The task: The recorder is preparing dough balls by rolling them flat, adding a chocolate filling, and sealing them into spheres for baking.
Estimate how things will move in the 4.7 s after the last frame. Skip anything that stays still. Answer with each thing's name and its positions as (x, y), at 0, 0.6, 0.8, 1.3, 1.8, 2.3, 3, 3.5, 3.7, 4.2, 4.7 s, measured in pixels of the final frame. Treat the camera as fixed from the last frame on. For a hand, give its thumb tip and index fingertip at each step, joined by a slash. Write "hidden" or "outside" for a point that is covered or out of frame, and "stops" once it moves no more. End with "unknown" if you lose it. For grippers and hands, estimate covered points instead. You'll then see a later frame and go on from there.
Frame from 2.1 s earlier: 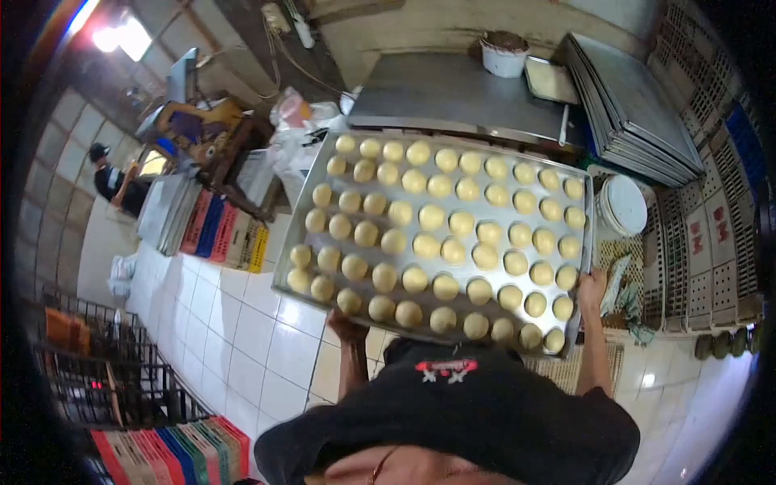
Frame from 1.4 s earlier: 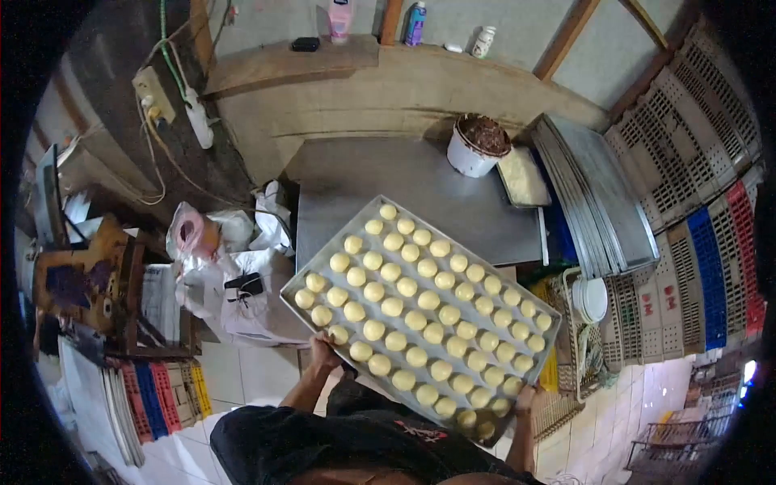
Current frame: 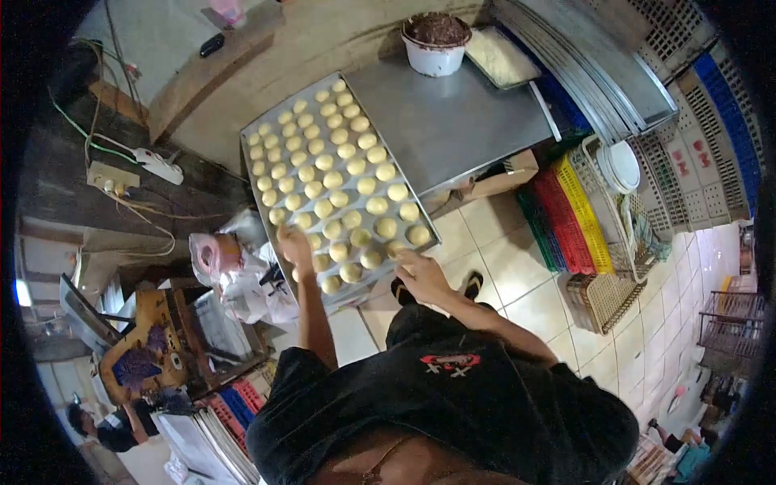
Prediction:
large metal baking tray: (333, 188) (310, 185) stops
white rolling pin: (546, 112) (546, 112) (546, 112) (546, 112) (546, 112) (535, 96) (532, 111) (521, 128) (488, 120) (441, 120) (470, 136)
dough piece: (418, 235) (418, 235) (418, 235) (418, 235) (418, 235) (418, 235) (418, 235) (436, 138) stops
dough piece: (410, 211) (410, 211) (410, 211) (410, 211) (407, 212) (466, 118) stops
left hand: (296, 234)/(289, 230) (503, 207)/(508, 198) (453, 196)/(458, 190) (400, 224)/(377, 223) (407, 220)/(399, 221) (464, 133)/(449, 114) (423, 84)/(415, 79) (439, 152)/(436, 138) (443, 151)/(435, 130) (415, 113)/(392, 105) (459, 159)/(435, 143)
right hand: (394, 275)/(395, 258) (497, 230)/(492, 202) (508, 185)/(506, 167) (462, 168)/(455, 162) (486, 122)/(483, 117) (534, 113)/(535, 107) (535, 138)/(543, 131) (530, 151)/(534, 145) (510, 129)/(509, 118) (440, 101)/(438, 82) (485, 146)/(474, 124)

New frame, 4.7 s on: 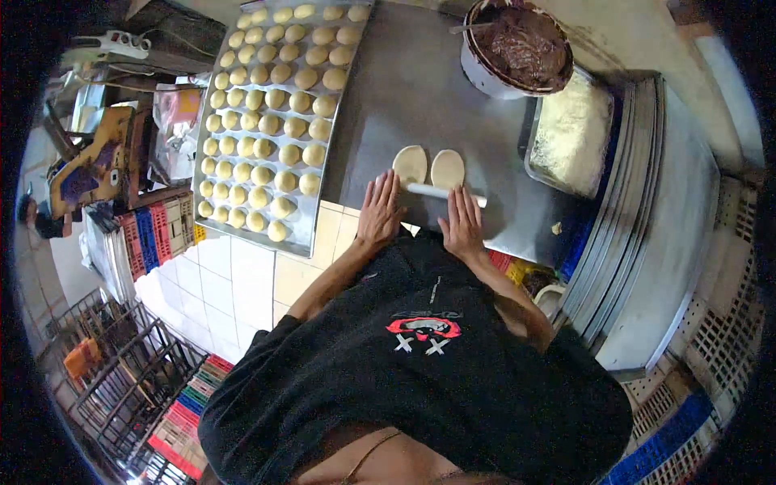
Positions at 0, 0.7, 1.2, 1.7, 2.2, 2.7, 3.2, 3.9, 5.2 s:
white rolling pin: (441, 194) (426, 208) (426, 208) (433, 203) (445, 166) (446, 146) (427, 189) (427, 189) (432, 160)
dough piece: (410, 164) (399, 144) (408, 15) stops
dough piece: (447, 169) (436, 142) (438, 31) stops
dough piece: (348, 34) (348, 34) (348, 34) (348, 34) (348, 34) (348, 34) (348, 34) (402, 55) (392, 54)
dough piece: (358, 12) (358, 12) (366, 12) (450, 76) (452, 148) (452, 148) (452, 148) (441, 73) (432, 71)
left hand: (406, 207)/(396, 175) (406, 133)/(405, 125) (375, 31)/(371, 19) (442, 95)/(451, 80) (409, 155)/(401, 124) (416, 134)/(411, 104) (394, 141)/(389, 120) (395, 62)/(396, 49) (410, 150)/(401, 119)
right hand: (442, 218)/(455, 191) (441, 130)/(440, 126) (428, 128)/(428, 124) (458, 219)/(458, 208) (449, 172)/(455, 154) (445, 144)/(466, 122) (472, 160)/(484, 149) (448, 103)/(442, 94) (447, 166)/(467, 145)

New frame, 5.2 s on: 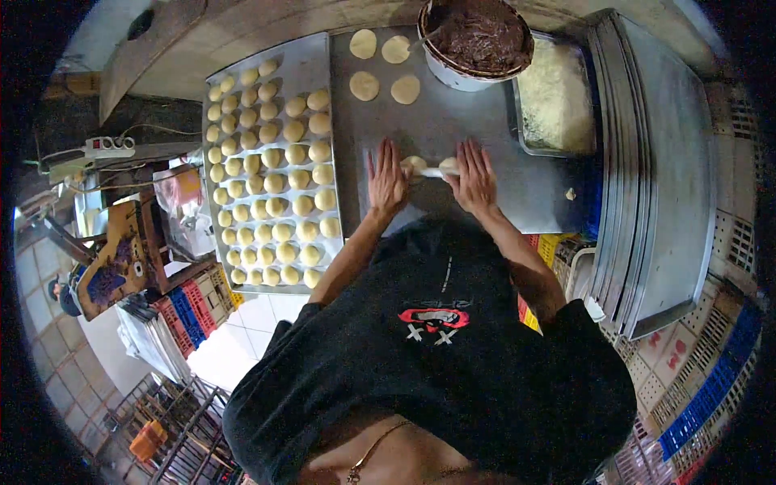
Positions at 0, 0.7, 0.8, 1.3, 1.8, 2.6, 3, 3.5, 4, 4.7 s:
white rolling pin: (433, 172) (434, 195) (432, 208) (432, 208) (431, 211) (438, 192) (431, 152) (433, 194) (439, 197) (437, 201)
dough piece: (413, 165) (413, 165) (413, 165) (387, 133) (365, 114) stops
dough piece: (450, 166) (450, 166) (450, 166) (442, 126) (435, 110) stops
dough piece: (293, 130) (293, 130) (293, 130) (293, 130) (293, 130) (293, 130) (293, 130) (293, 130) (412, 149) (407, 120)
dough piece: (295, 107) (295, 107) (295, 107) (295, 107) (296, 105) (452, 175) (452, 175) (452, 175) (464, 146) (473, 115)
left hand: (410, 168)/(392, 142) (398, 192)/(392, 170) (401, 169)/(393, 151) (384, 145)/(381, 134) (310, 106)/(288, 106) (419, 195)/(406, 165) (409, 127)/(384, 102) (397, 176)/(388, 155) (411, 148)/(410, 138) (320, 95)/(307, 97)
right hand: (449, 171)/(460, 146) (460, 195)/(462, 177) (467, 162)/(472, 150) (454, 127)/(449, 118) (463, 214)/(454, 201) (463, 206)/(464, 187) (446, 125)/(462, 98) (465, 173)/(472, 158) (472, 141)/(471, 133) (459, 208)/(460, 191)

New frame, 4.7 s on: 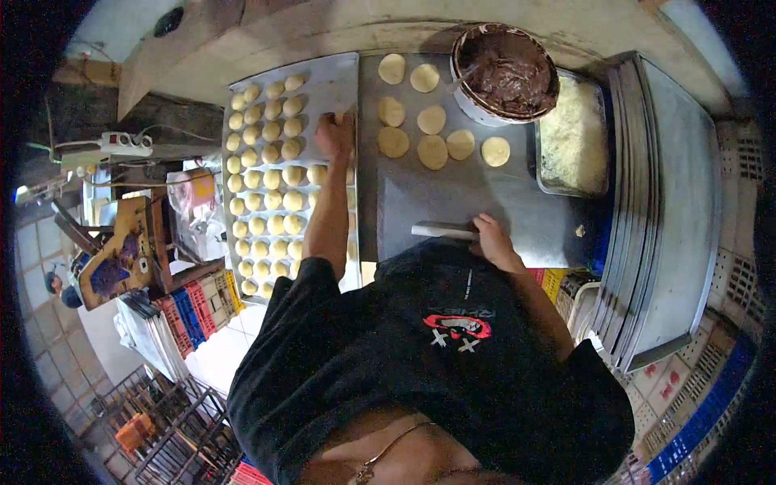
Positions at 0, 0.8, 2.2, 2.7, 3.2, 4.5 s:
white rolling pin: (453, 232) (459, 226) (440, 189) (451, 197) (496, 236) (471, 243)
dough piece: (343, 146) (343, 146) (430, 217) (394, 171) stops
dough piece: (343, 115) (467, 211) (465, 216) (471, 176) stops
dough piece: (320, 201) (320, 201) (320, 201) (327, 191) (336, 180) (426, 179)
dough piece: (318, 176) (318, 176) (318, 176) (316, 177) (363, 177) (515, 238)
left hand: (346, 116)/(333, 117) (432, 232)/(420, 203) (425, 212)/(428, 202) (340, 176)/(322, 169) (377, 182)/(370, 170) (441, 241)/(432, 216)
right hand: (473, 238)/(475, 222) (478, 231)/(474, 222) (469, 206)/(472, 199) (481, 214)/(477, 204) (494, 261)/(501, 256) (479, 250)/(485, 231)

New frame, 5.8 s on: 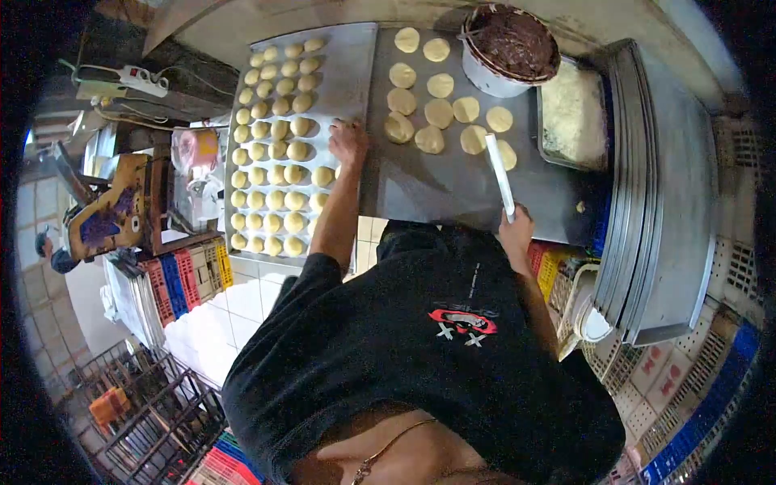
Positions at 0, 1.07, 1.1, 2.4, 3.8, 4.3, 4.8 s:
white rolling pin: (501, 178) (473, 191) (472, 186) (426, 158) (534, 210) (498, 187) (491, 222)
dough piece: (348, 149) (348, 149) (348, 149) (387, 167) (385, 174) stops
dough piece: (348, 127) (348, 127) (348, 127) (439, 170) stops
left hand: (354, 122)/(341, 127) (452, 183)/(437, 155) (451, 169)/(433, 143) (396, 187)/(394, 175) (503, 223)/(502, 183) (482, 162)/(466, 133) (469, 222)/(465, 195)
right hand: (506, 211)/(510, 202) (485, 187)/(500, 160) (484, 176)/(500, 148) (452, 177)/(454, 170) (543, 239)/(551, 232) (510, 178)/(534, 154) (510, 233)/(515, 215)

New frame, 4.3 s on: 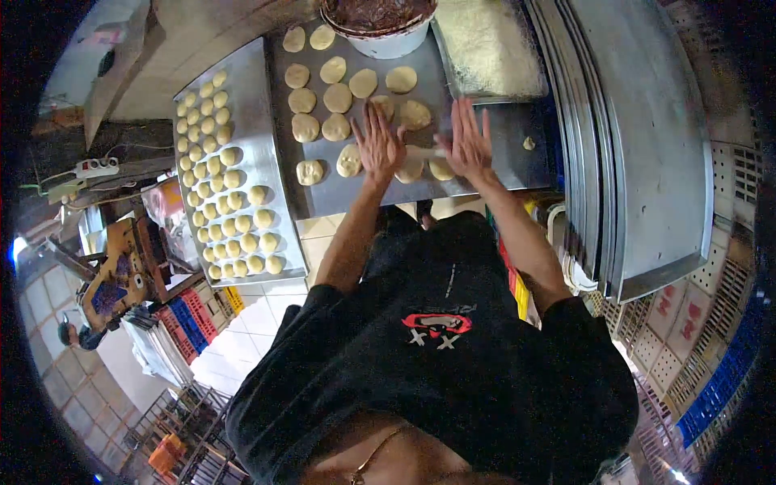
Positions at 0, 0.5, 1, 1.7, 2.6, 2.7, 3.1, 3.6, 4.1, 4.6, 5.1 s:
white rolling pin: (424, 150) (431, 189) (418, 147) (463, 150) (445, 110) stops
metal spoon: hidden hidden hidden hidden outside outside outside (416, 20) (391, 13) (386, 23) (381, 24)
dough piece: (409, 169) (409, 169) (399, 198) (295, 179) (324, 171) (329, 157) (330, 165) (327, 166) (322, 164) (330, 159) (331, 159)
dough piece: (443, 169) (443, 169) (441, 172) (387, 149) stops
left hand: (403, 129)/(377, 106) (404, 195)/(394, 169) (399, 203)/(399, 192) (270, 168)/(307, 151) (310, 160)/(322, 152) (315, 149)/(328, 140) (321, 152)/(331, 146) (316, 156)/(327, 148) (311, 156)/(321, 149) (319, 151)/(328, 142) (319, 151)/(329, 144)
right hand: (437, 137)/(455, 103) (460, 194)/(460, 174) (442, 168)/(446, 160) (463, 181)/(474, 166) outside outside outside (450, 33)/(439, 27) (424, 24)/(406, 14) (419, 31)/(411, 27) (413, 39)/(403, 32)

